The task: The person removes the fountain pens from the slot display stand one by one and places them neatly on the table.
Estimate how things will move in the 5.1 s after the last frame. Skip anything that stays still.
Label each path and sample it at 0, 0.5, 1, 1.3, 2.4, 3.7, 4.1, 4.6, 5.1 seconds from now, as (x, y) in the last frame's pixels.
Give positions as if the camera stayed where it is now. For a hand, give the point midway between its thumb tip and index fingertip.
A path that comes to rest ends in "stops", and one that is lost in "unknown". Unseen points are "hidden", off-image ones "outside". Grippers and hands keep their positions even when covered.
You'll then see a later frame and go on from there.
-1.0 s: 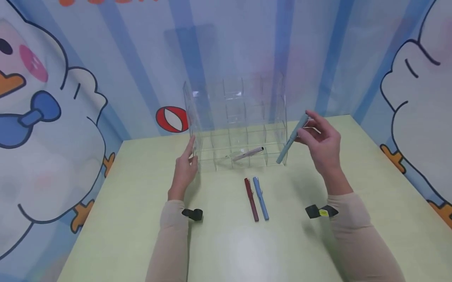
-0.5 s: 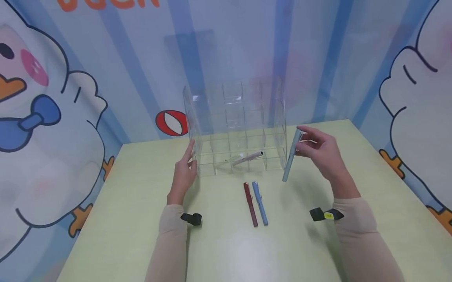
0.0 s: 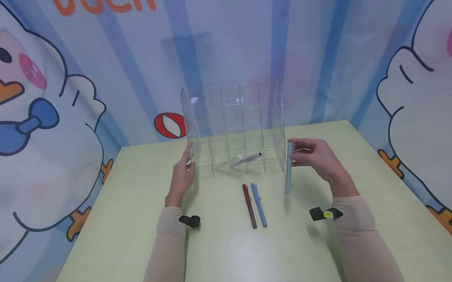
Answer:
gray-green fountain pen: (289, 168) (287, 179) (282, 188) (279, 191) (271, 202) (268, 204) stops
right hand: (284, 148) (280, 155) (274, 165) (272, 169) (265, 178) (261, 182) stops

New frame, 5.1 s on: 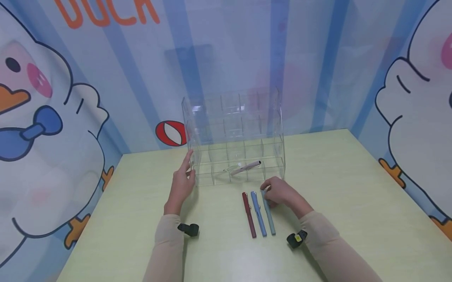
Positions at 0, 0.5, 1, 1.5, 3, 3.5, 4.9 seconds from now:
right hand: (260, 190) (259, 190) (259, 190) (259, 190) (264, 159) (260, 159) (250, 163)

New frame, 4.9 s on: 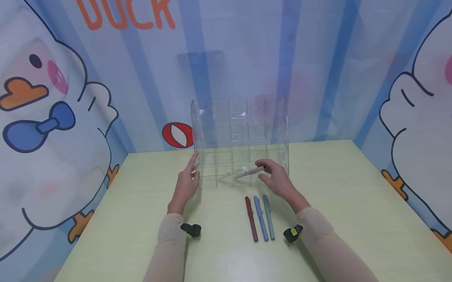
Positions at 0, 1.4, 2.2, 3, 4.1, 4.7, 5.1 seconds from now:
pale pink fountain pen: (250, 172) (249, 172) (250, 171) (258, 166) (272, 161) (277, 159) (285, 156)
right hand: (254, 167) (247, 166) (249, 165) (260, 159) (277, 149) (281, 147) (286, 142)

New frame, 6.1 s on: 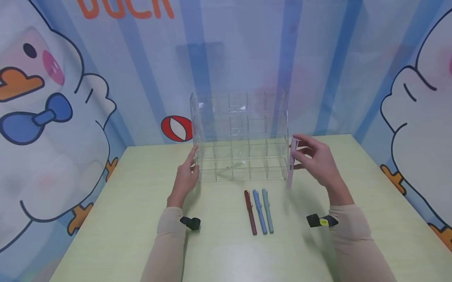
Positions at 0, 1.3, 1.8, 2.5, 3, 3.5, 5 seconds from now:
pale pink fountain pen: (291, 162) (295, 174) (293, 184) (291, 194) (289, 199) (286, 206) (277, 210)
right hand: (286, 143) (287, 154) (284, 163) (281, 173) (280, 177) (277, 185) (270, 190)

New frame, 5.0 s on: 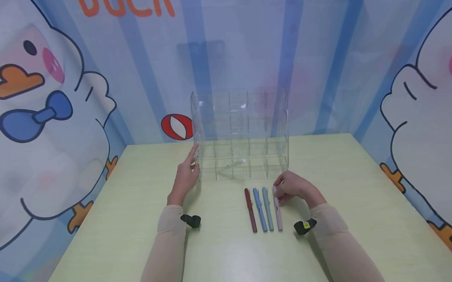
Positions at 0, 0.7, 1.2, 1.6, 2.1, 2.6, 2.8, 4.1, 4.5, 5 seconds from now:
right hand: (270, 188) (268, 189) (267, 188) (269, 188) (269, 187) (270, 188) (269, 188) (273, 184) (276, 175) (274, 168)

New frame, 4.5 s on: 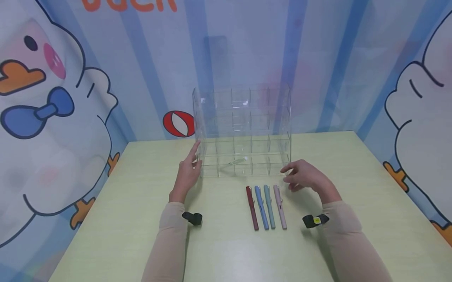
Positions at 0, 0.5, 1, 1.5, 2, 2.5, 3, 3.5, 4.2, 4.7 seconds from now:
right hand: (277, 173) (276, 166) (273, 164) (267, 160) (262, 157) (257, 154) (249, 155) (242, 156) (235, 157) (235, 158)

